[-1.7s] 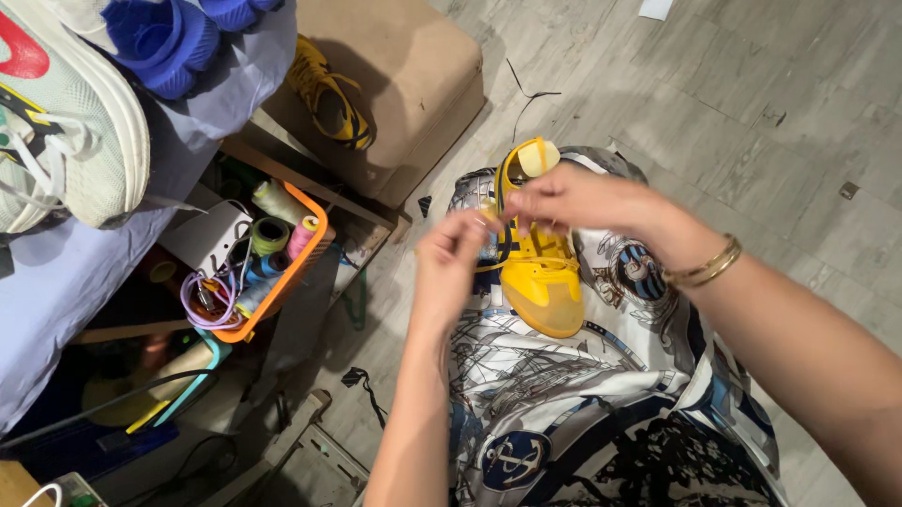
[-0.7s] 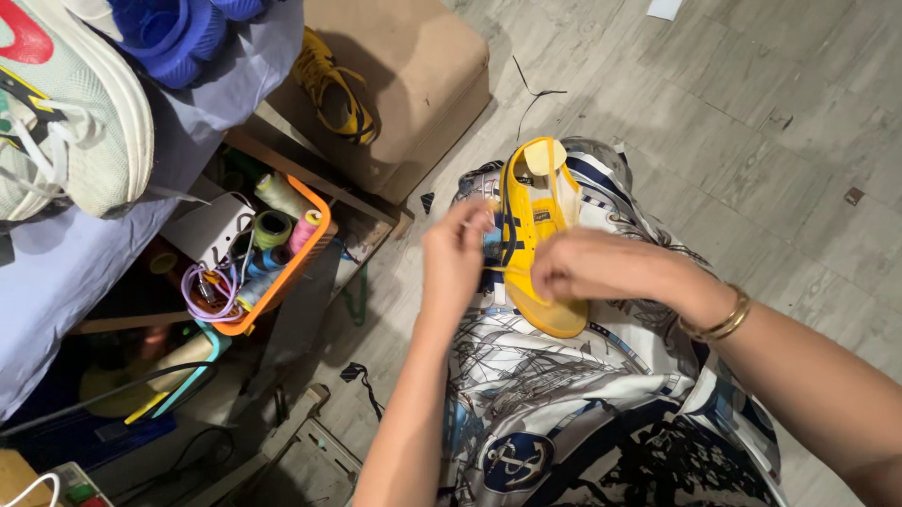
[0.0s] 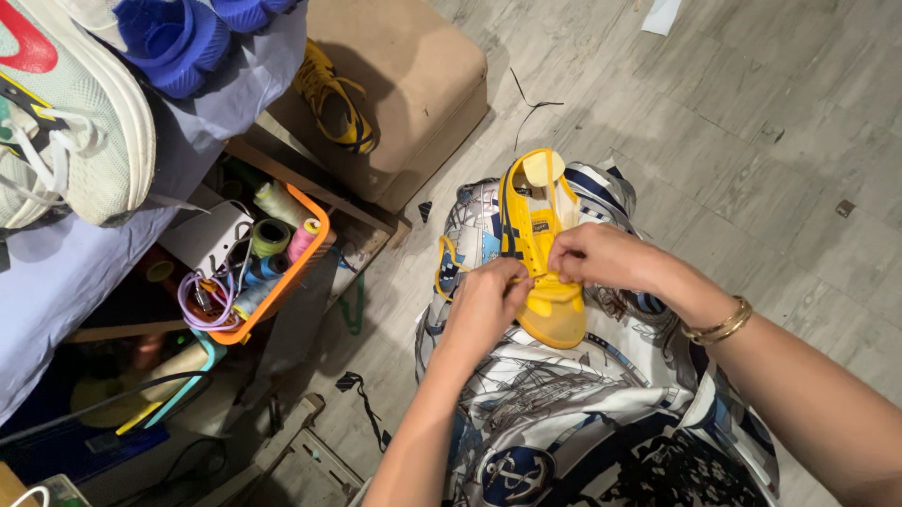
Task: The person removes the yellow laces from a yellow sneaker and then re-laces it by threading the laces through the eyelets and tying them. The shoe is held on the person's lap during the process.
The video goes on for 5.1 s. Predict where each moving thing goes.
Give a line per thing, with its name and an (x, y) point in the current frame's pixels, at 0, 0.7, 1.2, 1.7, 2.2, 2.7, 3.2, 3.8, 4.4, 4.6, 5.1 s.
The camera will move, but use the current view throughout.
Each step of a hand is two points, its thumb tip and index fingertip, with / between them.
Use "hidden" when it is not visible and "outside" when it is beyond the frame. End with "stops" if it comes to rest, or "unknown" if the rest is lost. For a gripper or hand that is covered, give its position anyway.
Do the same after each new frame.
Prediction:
yellow shoelace: (544, 279) (540, 281) (541, 279) (532, 276) (532, 280) (536, 283) (552, 257) (539, 274) (537, 277) (538, 268) (536, 279)
left hand: (527, 282)/(522, 276) (533, 285)/(528, 284) (533, 291)/(525, 285) (534, 298)/(525, 242) (531, 302)/(534, 251) (534, 306)/(533, 253) (525, 308)/(525, 259) (523, 310)/(527, 252) (520, 314)/(526, 255) (520, 314)/(526, 255) (521, 279)/(526, 256)
right hand: (563, 273)/(555, 270) (550, 281)/(549, 275) (549, 287)/(538, 272) (547, 289)/(546, 285) (544, 294)/(543, 285) (544, 292)/(547, 283) (598, 185)/(586, 172) (555, 269)/(551, 259) (553, 281)/(536, 263) (558, 256)/(555, 245) (557, 277)/(543, 258)

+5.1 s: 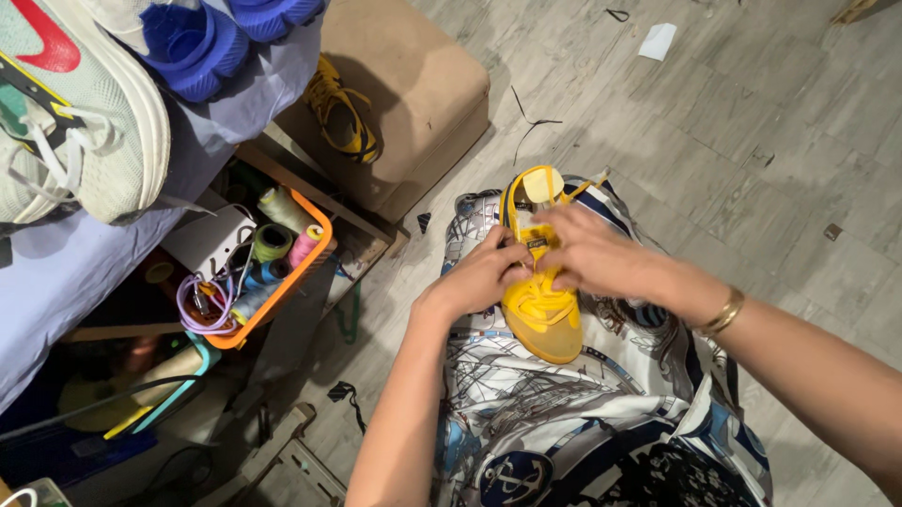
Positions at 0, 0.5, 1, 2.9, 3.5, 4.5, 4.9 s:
yellow shoelace: (541, 289) (549, 265) (556, 275) hidden (559, 268) (558, 272) (562, 288)
left hand: (526, 288)/(532, 266) (521, 298)/(535, 279) (522, 305)/(533, 288) unknown
right hand: (562, 287)/(549, 268) (574, 218)/(567, 203) (573, 251)/(600, 258) (574, 279)/(592, 287) (591, 273)/(574, 273) (582, 261)/(572, 260) (579, 279)/(591, 296)

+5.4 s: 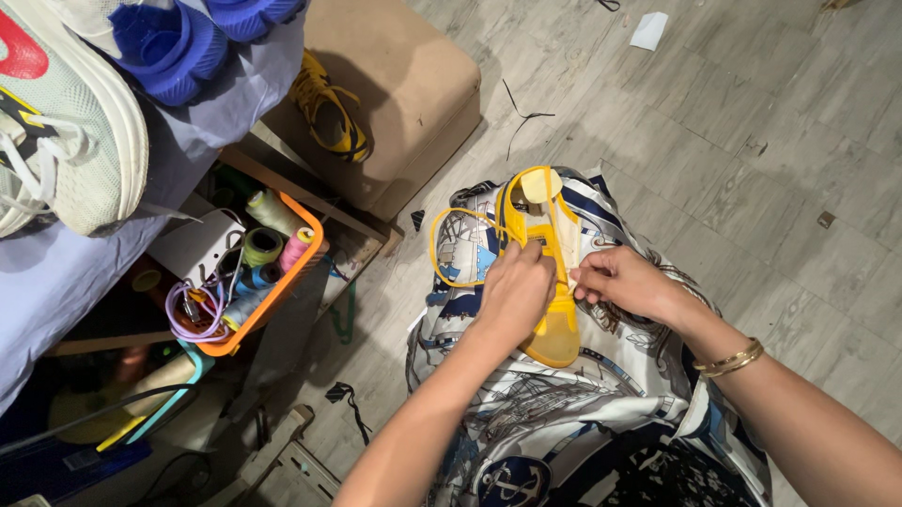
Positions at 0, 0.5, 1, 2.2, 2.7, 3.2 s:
yellow shoelace: (560, 286) (561, 283) (591, 285) (594, 280) (574, 285) (574, 290)
left hand: (551, 280)/(548, 277) (564, 288)/(563, 282) (561, 299)/(556, 284) (565, 300)/(552, 270) (557, 316)/(548, 275) (558, 307)/(548, 287)
right hand: (573, 276)/(577, 292) (574, 279)/(575, 292) (713, 249)/(712, 243) (677, 275)/(680, 267) (611, 284)/(609, 265) (600, 306)/(595, 302)

